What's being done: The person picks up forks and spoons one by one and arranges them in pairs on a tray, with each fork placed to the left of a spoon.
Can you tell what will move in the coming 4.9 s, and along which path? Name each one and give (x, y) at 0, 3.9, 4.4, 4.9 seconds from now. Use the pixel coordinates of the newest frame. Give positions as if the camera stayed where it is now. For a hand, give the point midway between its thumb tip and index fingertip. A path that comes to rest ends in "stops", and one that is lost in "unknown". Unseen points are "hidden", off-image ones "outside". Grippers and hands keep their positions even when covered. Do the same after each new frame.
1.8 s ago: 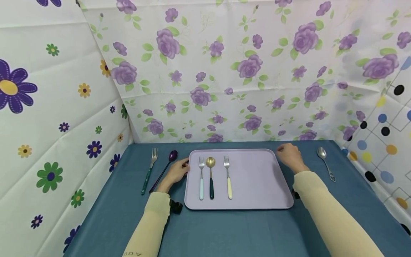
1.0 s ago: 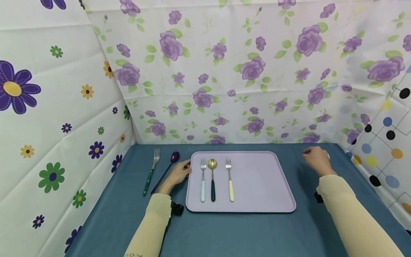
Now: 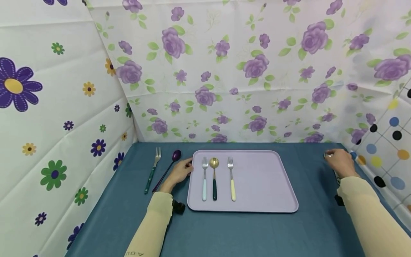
silver spoon with ornate handle: (334, 168) hidden hidden (324, 162)

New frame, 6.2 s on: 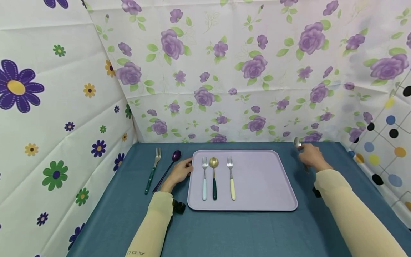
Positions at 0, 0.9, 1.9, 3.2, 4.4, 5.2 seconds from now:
silver spoon with ornate handle: (303, 156) (289, 156) (279, 157) (264, 162) (250, 169) (247, 172)
right hand: (296, 151) (283, 151) (273, 153) (258, 158) (246, 164) (243, 166)

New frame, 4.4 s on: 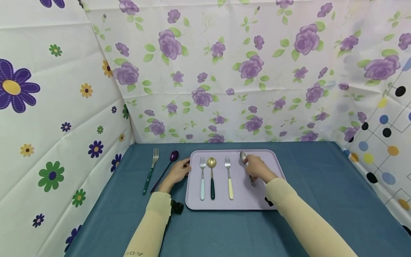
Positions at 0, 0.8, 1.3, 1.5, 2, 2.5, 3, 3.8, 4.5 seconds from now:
silver spoon with ornate handle: (248, 168) (245, 171) (243, 174) (241, 174) (240, 175) (239, 176) stops
right hand: (244, 164) (240, 166) (239, 168) (238, 170) (236, 172) (235, 175) (235, 176) (237, 169) (243, 163)

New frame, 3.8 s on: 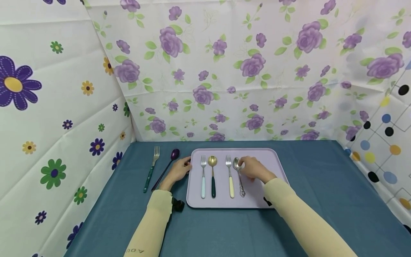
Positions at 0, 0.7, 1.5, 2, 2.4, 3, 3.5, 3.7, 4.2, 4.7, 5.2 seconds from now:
left hand: (190, 160) (189, 160) (189, 160) (190, 159) (190, 159) (189, 159) (186, 158) (186, 158) (180, 156) (168, 154) (158, 157)
right hand: (237, 168) (244, 162) (253, 157) (260, 155) (264, 155) (270, 155) (273, 156) (274, 157) (273, 161) stops

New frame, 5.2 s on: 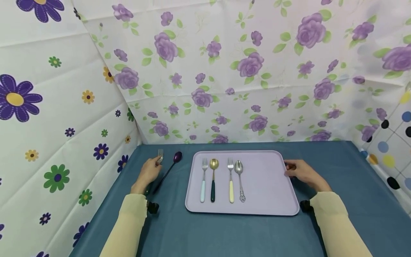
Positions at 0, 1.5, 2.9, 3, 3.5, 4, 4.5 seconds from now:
fork with dark green handle: (154, 172) (154, 172) (158, 168) (159, 167) (162, 165) (172, 161) (182, 162)
left hand: (159, 160) (156, 167) (160, 162) (160, 162) (164, 158) (174, 157) (184, 156)

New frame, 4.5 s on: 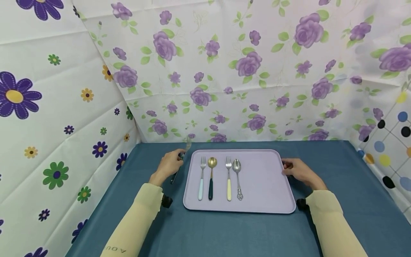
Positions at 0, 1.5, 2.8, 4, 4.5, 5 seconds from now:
fork with dark green handle: (180, 161) (200, 162) (228, 165) (247, 166) (250, 169) (254, 175)
left hand: (182, 155) (202, 155) (229, 157) (245, 160) (248, 165) (250, 174)

